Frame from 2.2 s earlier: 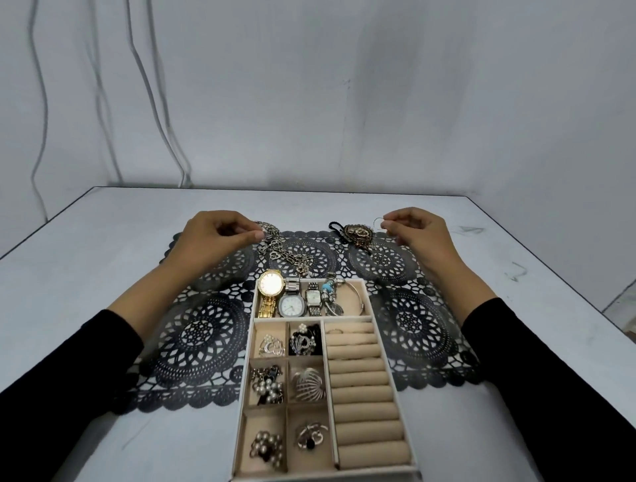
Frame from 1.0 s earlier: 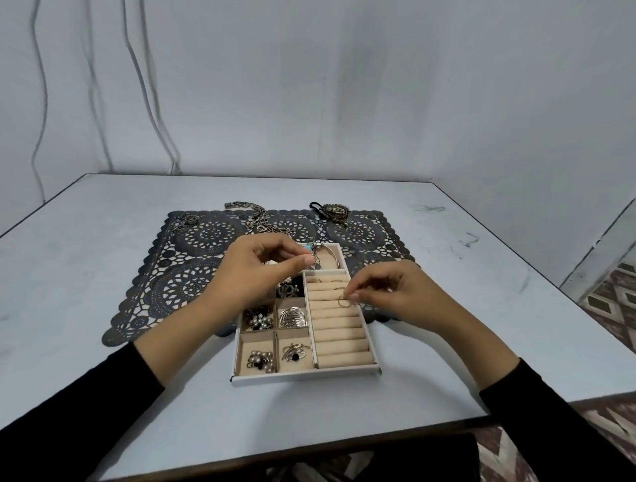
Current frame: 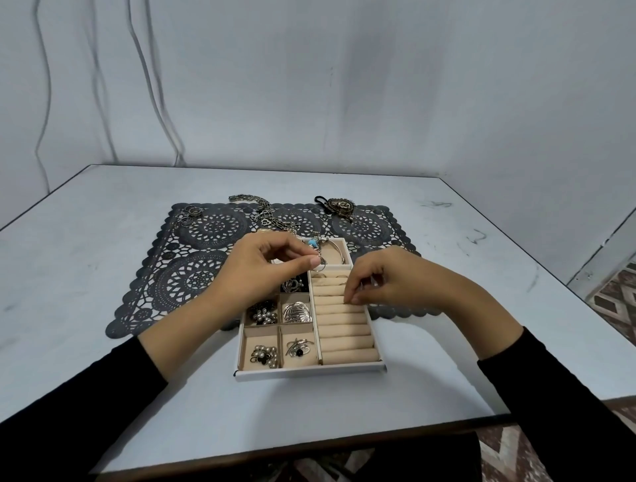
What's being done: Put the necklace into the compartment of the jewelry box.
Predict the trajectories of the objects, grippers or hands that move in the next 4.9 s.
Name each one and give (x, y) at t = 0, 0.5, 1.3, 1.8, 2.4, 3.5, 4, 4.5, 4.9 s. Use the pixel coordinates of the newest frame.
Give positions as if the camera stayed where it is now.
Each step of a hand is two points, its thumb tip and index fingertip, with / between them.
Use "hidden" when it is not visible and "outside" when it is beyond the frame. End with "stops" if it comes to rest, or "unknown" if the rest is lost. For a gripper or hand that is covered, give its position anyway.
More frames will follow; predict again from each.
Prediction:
thin metal ring: (319, 264) (321, 270) (326, 299) (328, 301) stops
left hand: (318, 261)/(316, 254) (322, 267)/(319, 262) (331, 296)/(333, 289) (331, 298)/(337, 292) (333, 297)/(336, 290) (226, 226)/(214, 207) (222, 223)/(221, 205) (245, 223)/(256, 208) (260, 222)/(269, 218)
right hand: (351, 299)/(345, 300) (351, 297)/(345, 293) (374, 257)/(374, 244) (374, 257)/(375, 244) (374, 256)/(375, 244) (361, 231)/(366, 214) (323, 216)/(320, 206) (290, 221)/(284, 218) (291, 231)/(281, 227)

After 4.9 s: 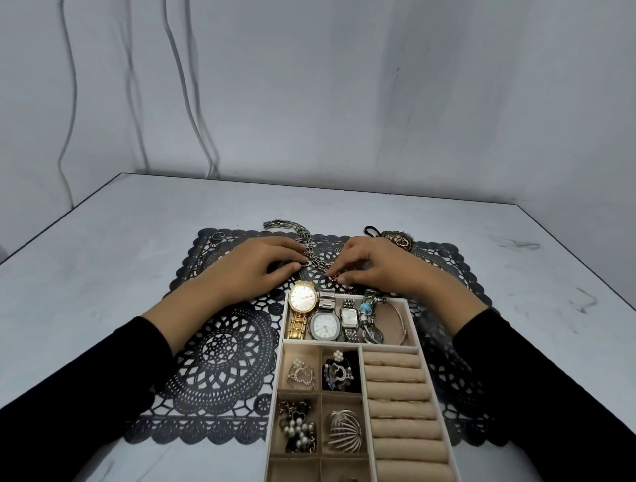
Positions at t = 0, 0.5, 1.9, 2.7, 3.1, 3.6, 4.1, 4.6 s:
ornate jeweled ring: (333, 275) (338, 272) (356, 230) (354, 309) (344, 394) (339, 460) outside outside
silver heart ring: hidden (302, 266) (311, 248) (307, 319) (308, 356) (313, 358) (315, 362) (316, 369)
left hand: (298, 265)/(309, 257) (300, 266)/(307, 261) (311, 244)/(310, 240) (300, 334)/(301, 318) (297, 379)/(300, 361) (303, 381)/(306, 365) (302, 382)/(305, 365) (308, 395)/(311, 377)
right hand: (336, 279)/(324, 272) (340, 278)/(342, 272) (359, 229)/(357, 221) (366, 324)/(356, 302) (361, 420)/(342, 393) (355, 481)/(332, 454) outside outside

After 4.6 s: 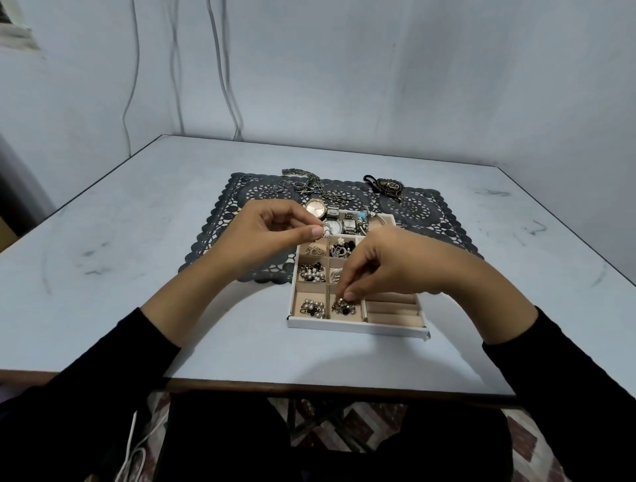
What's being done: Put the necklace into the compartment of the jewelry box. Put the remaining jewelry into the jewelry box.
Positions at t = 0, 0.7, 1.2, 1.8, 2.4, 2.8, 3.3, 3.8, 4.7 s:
silver heart ring: (326, 232) (331, 254) (325, 284) (313, 307) stops
left hand: (322, 233)/(324, 225) (323, 258)/(326, 250) (327, 278)/(329, 276) (324, 307)/(330, 299) (299, 216)/(307, 204) (285, 208)/(272, 180) (296, 196)/(295, 175) (296, 186)/(303, 182) (290, 184)/(295, 181)
right hand: (344, 296)/(334, 291) (409, 235)/(409, 223) (410, 243)/(410, 231) (410, 244)/(409, 231) (418, 231)/(418, 217) (399, 213)/(403, 192) (368, 191)/(366, 176) (354, 186)/(347, 180) (315, 189)/(307, 184)

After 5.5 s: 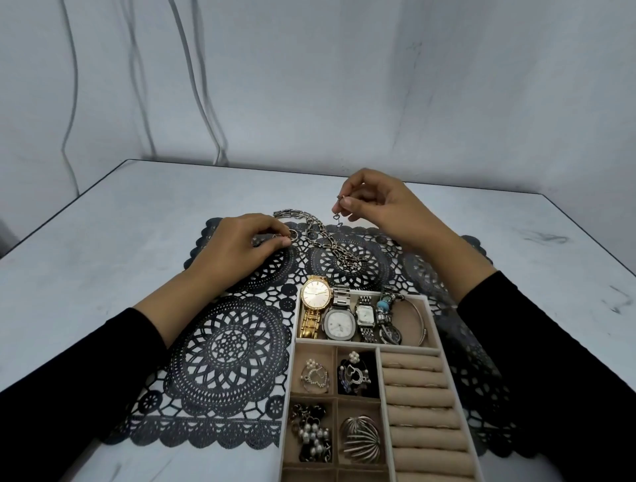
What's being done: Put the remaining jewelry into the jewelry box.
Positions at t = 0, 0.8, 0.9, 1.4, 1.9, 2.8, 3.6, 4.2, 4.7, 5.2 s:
ring with black stone: (340, 202) (348, 217) (348, 229) (369, 305) (363, 402) (355, 421) (352, 436) stops
silver band ring: (291, 236) (283, 237) (282, 247) (293, 305) (304, 346) (306, 350) (307, 353) (319, 385) (316, 423) (300, 428)
left hand: (288, 241)/(290, 233) (280, 247)/(281, 234) (278, 257)/(278, 243) (283, 323)/(286, 300) (290, 367)/(295, 339) (294, 371)/(300, 347) (296, 375)/(301, 349) (306, 408)/(315, 383) (305, 447)/(317, 415) (296, 376)/(313, 354)
right hand: (342, 202)/(342, 199) (357, 228)/(353, 217) (359, 237)/(352, 227) (382, 312)/(370, 295) (376, 413)/(359, 385) (361, 424)/(346, 415) (386, 386)/(368, 364) (454, 336)/(454, 298) stops

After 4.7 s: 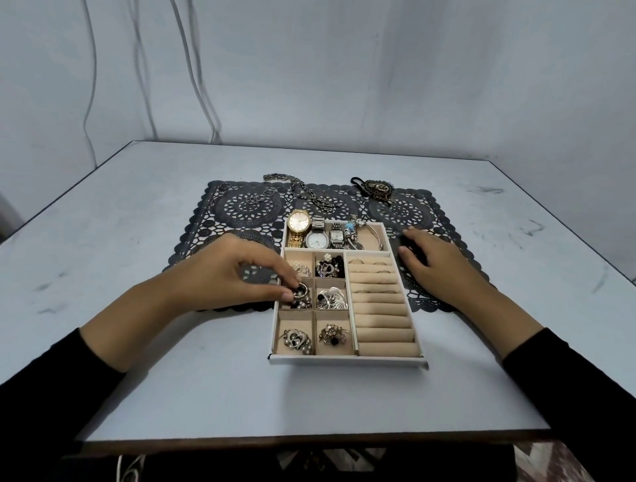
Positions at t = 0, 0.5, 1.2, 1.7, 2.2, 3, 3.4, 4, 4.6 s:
left hand: (292, 295)/(300, 281) (285, 256)/(296, 245) (261, 214)/(257, 190) (266, 200)/(277, 188) (280, 197)/(290, 189) (287, 195)/(291, 188) (287, 197)/(288, 191) (285, 195)/(289, 188) (284, 191)/(284, 187)
right hand: (401, 248)/(402, 228) (402, 248)/(402, 228) (377, 211)/(377, 193) (330, 195)/(325, 188) (299, 196)/(294, 191) (300, 194)/(292, 189) (303, 195)/(297, 193) (309, 196)/(304, 192) (316, 193)/(320, 187)

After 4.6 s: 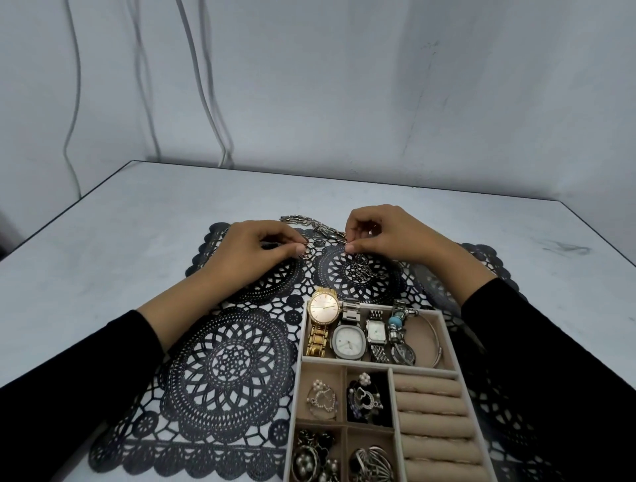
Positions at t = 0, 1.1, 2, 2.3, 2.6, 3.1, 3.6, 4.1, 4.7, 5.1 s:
thin metal ring: (350, 248) (437, 324) outside outside outside outside outside stops
thin metal ring: (305, 248) (374, 342) (436, 423) (431, 417) (434, 422) (434, 421) (432, 420) (436, 451) outside outside
left hand: (304, 249)/(304, 242) (374, 353)/(371, 331) (427, 428)/(425, 402) (424, 422)/(420, 394) (426, 428)/(421, 395) (426, 427)/(421, 399) (423, 423)/(419, 399) (433, 452)/(430, 426) outside/(445, 465) outside/(444, 475)
right hand: (346, 251)/(352, 243) (451, 333)/(448, 315) outside outside outside outside outside/(468, 469) (497, 371)/(493, 333) (493, 373)/(487, 339) (495, 374)/(488, 337)

